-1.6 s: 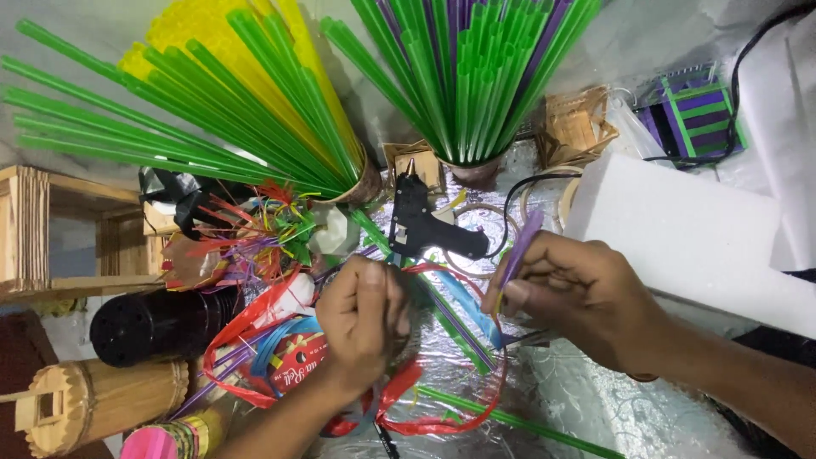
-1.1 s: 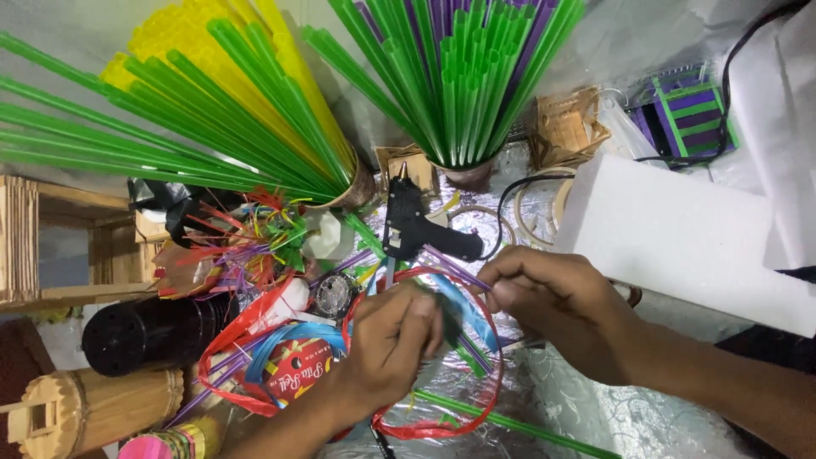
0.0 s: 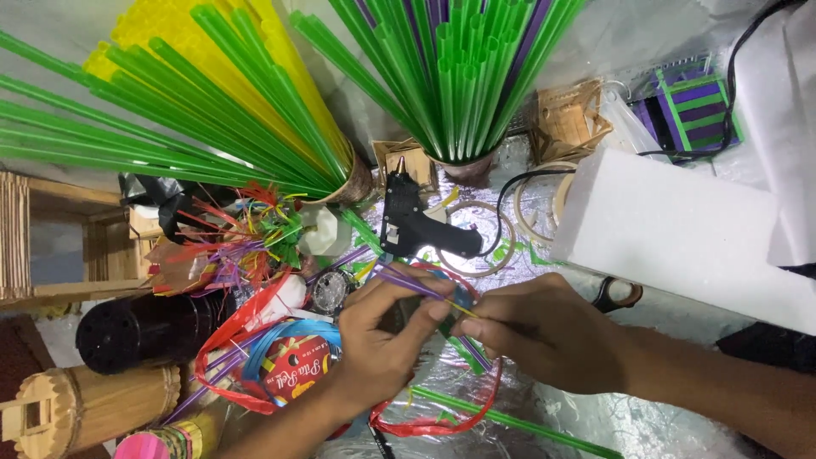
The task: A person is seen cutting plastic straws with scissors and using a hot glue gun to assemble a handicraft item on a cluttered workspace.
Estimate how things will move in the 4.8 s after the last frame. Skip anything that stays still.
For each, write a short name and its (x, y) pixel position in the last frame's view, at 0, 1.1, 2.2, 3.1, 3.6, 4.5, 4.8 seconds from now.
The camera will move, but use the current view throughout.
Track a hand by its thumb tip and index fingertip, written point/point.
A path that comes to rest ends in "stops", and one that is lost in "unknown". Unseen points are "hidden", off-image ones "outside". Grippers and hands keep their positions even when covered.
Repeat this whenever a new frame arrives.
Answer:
fringed purple straw piece with yellow stem: (423, 287) (465, 294) (489, 280) (480, 274) (478, 265) (450, 238) (442, 233)
scissors with dark handles: (607, 298) (607, 298) (607, 298) (607, 298) (607, 298) (564, 337) (587, 337)
left hand: (443, 301)/(449, 284) (481, 327)/(485, 321) (496, 319)/(505, 313) (498, 315)/(501, 305) (495, 316)/(496, 291) (439, 276)/(473, 252) (431, 266)/(470, 250)
right hand: (469, 325)/(501, 346) (481, 314)/(473, 314) (514, 294)/(502, 305) (526, 284)/(522, 297) (543, 325)/(569, 332) (588, 354)/(592, 356) (621, 378)/(619, 360)

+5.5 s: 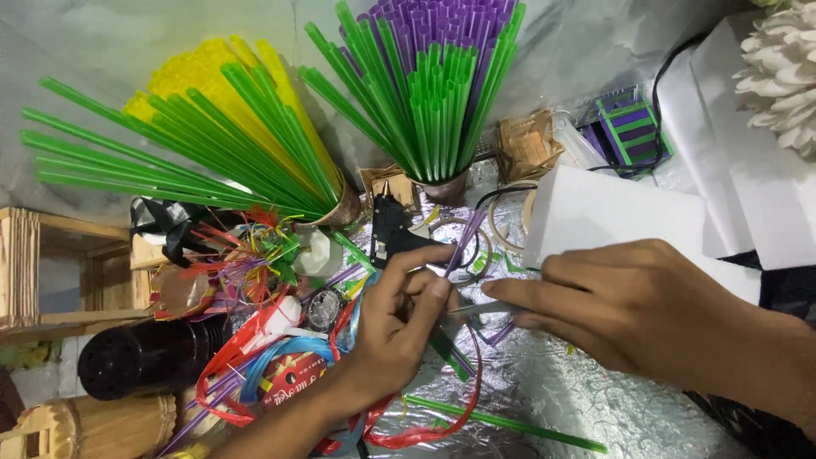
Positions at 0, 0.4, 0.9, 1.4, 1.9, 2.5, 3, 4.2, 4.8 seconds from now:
fringed purple straw piece with yellow stem: (458, 252) (466, 254) (471, 263) stops
scissors with dark handles: (513, 305) (510, 276) (516, 283) (510, 288) (502, 291) (493, 294) (491, 288) (511, 269) (527, 250)
left hand: (445, 285)/(454, 250) (451, 293)/(459, 254) (455, 299)/(462, 265) (455, 294)/(465, 266) (463, 299)/(465, 280) (464, 306)/(469, 287) (465, 301)/(475, 284) (469, 291)/(479, 287) (473, 296)/(480, 298)
right hand: (521, 323)/(496, 290) (514, 292)/(491, 272) (507, 303)/(485, 258) (507, 309)/(478, 264) (505, 305)/(480, 273) (500, 306)/(472, 280) (499, 303)/(470, 281) (506, 267)/(476, 270) (532, 246)/(489, 249)

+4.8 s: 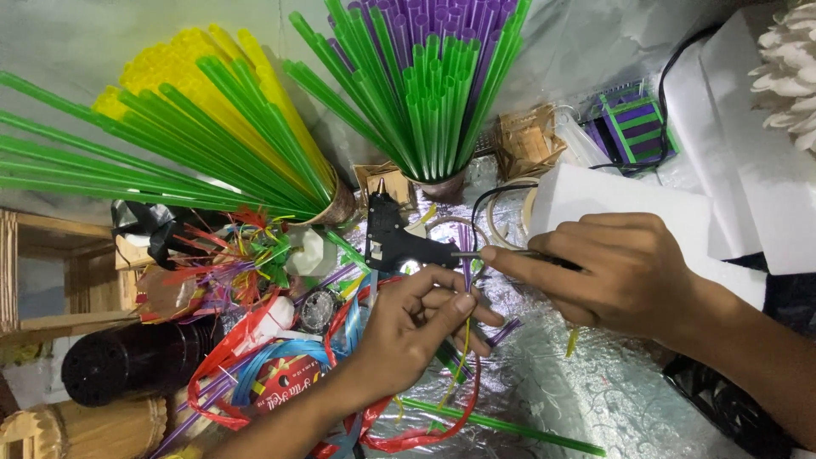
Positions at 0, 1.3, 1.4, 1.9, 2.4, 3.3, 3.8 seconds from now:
scissors with dark handles: (529, 255) (539, 278) (537, 282) (525, 295) (509, 299) (502, 293) (524, 276)
left hand: (472, 302)/(478, 302) (462, 296)/(473, 294) (463, 296)/(474, 291) (462, 299)/(469, 287) (464, 301)/(468, 287) (468, 306)/(476, 292) (469, 305)/(464, 306)
right hand: (534, 250)/(489, 253) (515, 299)/(492, 244) (514, 301)/(492, 245) (512, 310)/(482, 271) (505, 312)/(477, 275) (507, 302)/(479, 286) (523, 288)/(486, 276)

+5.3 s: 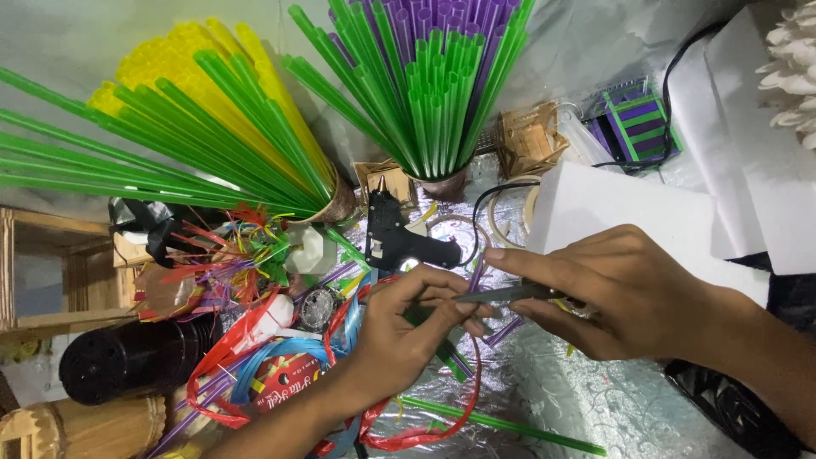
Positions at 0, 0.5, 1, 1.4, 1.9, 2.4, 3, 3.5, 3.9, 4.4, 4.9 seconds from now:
fringed purple straw piece with yellow stem: (476, 278) (471, 277) (472, 278) (478, 278) (482, 281) (482, 281) (482, 280) (484, 292) stops
scissors with dark handles: (535, 292) (531, 302) (536, 302) (540, 299) (540, 304) (540, 306) (533, 309) (516, 325) (515, 321) (515, 326) (525, 315)
right hand: (519, 316)/(498, 251) (512, 324)/(492, 284) (513, 329)/(485, 268) (517, 324)/(487, 272) (513, 327)/(489, 280) (515, 328)/(491, 290) (514, 328)/(490, 290) (519, 331)/(484, 300) (518, 325)/(484, 296) (519, 328)/(486, 299) (520, 331)/(492, 292)

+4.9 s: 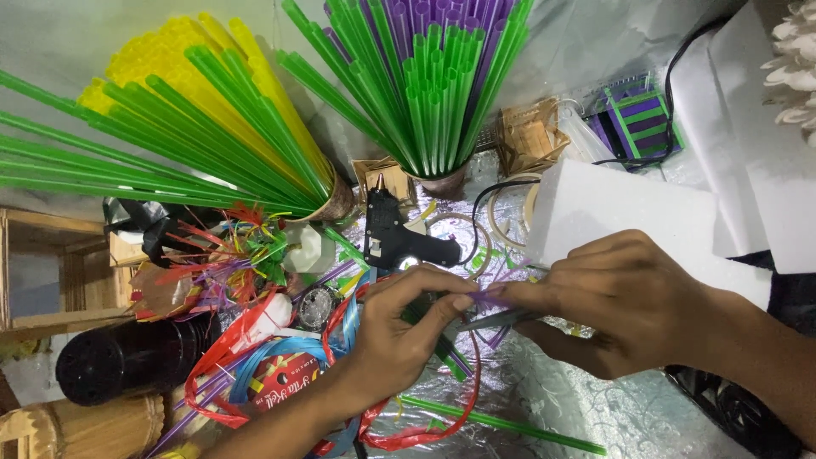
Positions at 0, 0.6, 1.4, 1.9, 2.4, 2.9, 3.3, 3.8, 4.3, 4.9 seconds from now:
fringed purple straw piece with yellow stem: (487, 296) (490, 289) (490, 291) (490, 290) (488, 293) (484, 289) (477, 286) (472, 275) stops
scissors with dark handles: (525, 315) (517, 311) (515, 302) (517, 294) (516, 299) (517, 293) (533, 266) (541, 283) (517, 295) (521, 296)
right hand: (520, 331)/(492, 292) (522, 317)/(495, 290) (515, 309)/(483, 294) (511, 302)/(495, 294) (514, 314)/(497, 299) (509, 302)/(490, 288) (536, 282)/(511, 263) (536, 288)/(525, 270) (530, 299)/(493, 283) (523, 306)/(491, 281)

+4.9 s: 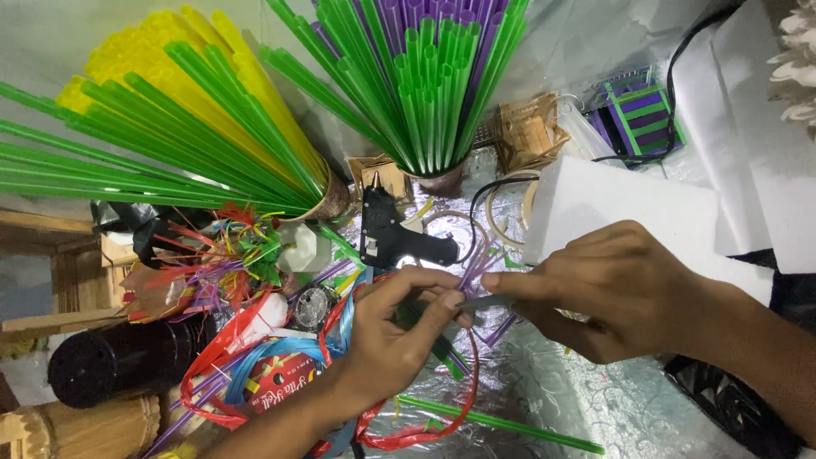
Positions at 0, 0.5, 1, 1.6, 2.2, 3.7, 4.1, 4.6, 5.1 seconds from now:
fringed purple straw piece with yellow stem: (469, 279) (451, 265) (476, 288) (478, 285) (474, 286) (476, 280) (477, 282) stops
scissors with dark handles: (520, 298) (533, 287) (519, 305) (512, 296) (534, 275) (535, 296) (531, 299) (533, 297) (539, 286)
left hand: (457, 298)/(461, 284) (445, 288)/(446, 280) (460, 300)/(472, 287) (462, 303)/(471, 287) (464, 304)/(466, 295) (466, 303)/(466, 284) (464, 302)/(465, 286) (473, 305)/(471, 290) (473, 307)/(470, 294)
right hand: (523, 308)/(490, 283) (526, 304)/(500, 271) (516, 306)/(485, 284) (516, 310)/(484, 290) (524, 287)/(498, 278) (514, 310)/(490, 272) (510, 311)/(485, 284) (510, 308)/(488, 275) (511, 303)/(500, 262)

